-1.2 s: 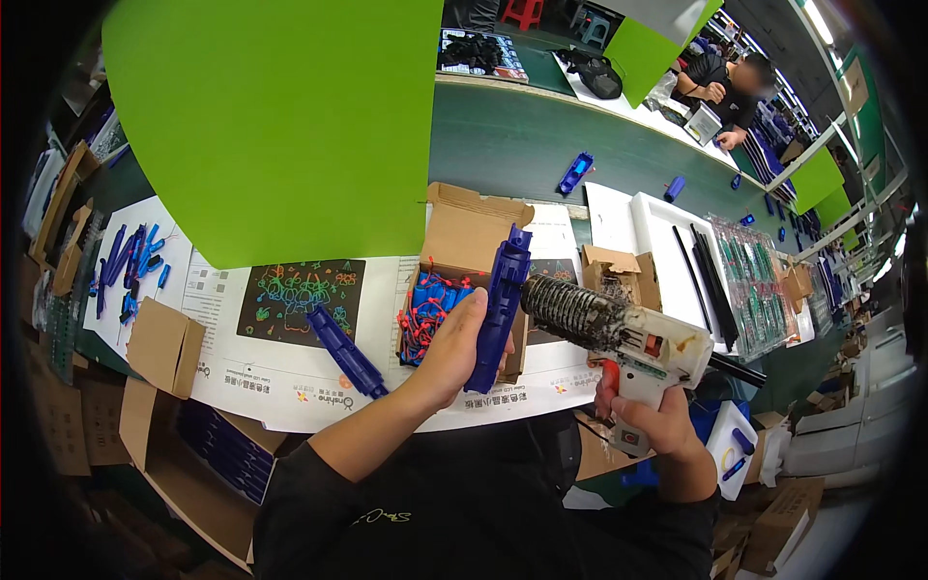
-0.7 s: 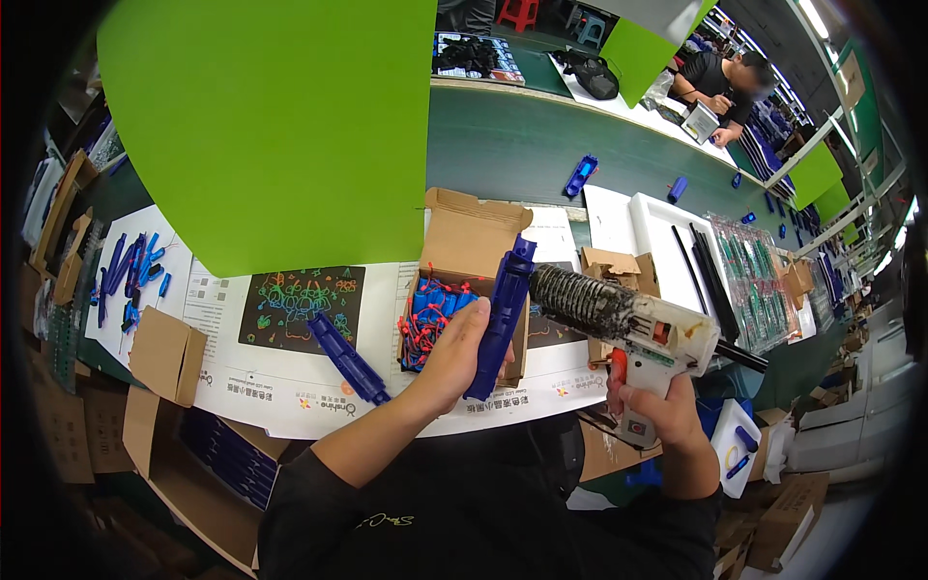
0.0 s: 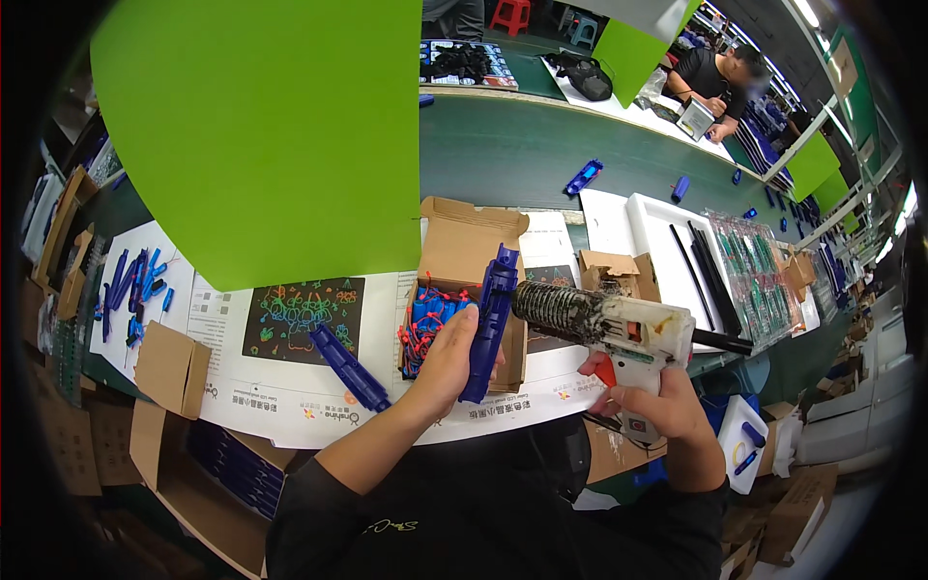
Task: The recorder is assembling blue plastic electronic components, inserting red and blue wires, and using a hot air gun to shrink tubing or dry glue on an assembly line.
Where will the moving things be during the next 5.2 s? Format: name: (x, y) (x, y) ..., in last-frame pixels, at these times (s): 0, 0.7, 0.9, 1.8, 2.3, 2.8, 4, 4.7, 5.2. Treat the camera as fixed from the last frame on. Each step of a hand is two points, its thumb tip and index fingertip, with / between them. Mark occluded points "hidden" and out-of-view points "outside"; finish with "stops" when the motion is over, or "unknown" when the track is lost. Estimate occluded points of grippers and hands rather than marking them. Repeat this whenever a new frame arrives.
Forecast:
dark blue plastic casing: (490, 323) (462, 316) (305, 328) (323, 364) (380, 356) (423, 344) (471, 347) (467, 355) (549, 169)
white hot glue gun: (624, 328) (702, 289) (693, 308) (630, 306) (654, 327) stops
light blue battery with wires: hidden hidden hidden hidden (515, 299) (468, 357) (476, 331) (466, 340) (555, 159)
left hand: (466, 304)/(497, 332) (430, 289)/(471, 313) (274, 323)/(325, 324) (290, 361)/(336, 372) (358, 349)/(395, 364) (455, 370)/(446, 349) (445, 337)/(488, 349) (485, 348)/(494, 355) (358, 366)/(353, 331)
right hand: (622, 397)/(605, 354) (694, 352)/(679, 330) (703, 333)/(686, 324) (627, 316)/(632, 320) (530, 312)/(531, 302) (485, 356)/(477, 335) (488, 321)/(480, 302) (521, 313)/(508, 289) (558, 142)/(552, 143)

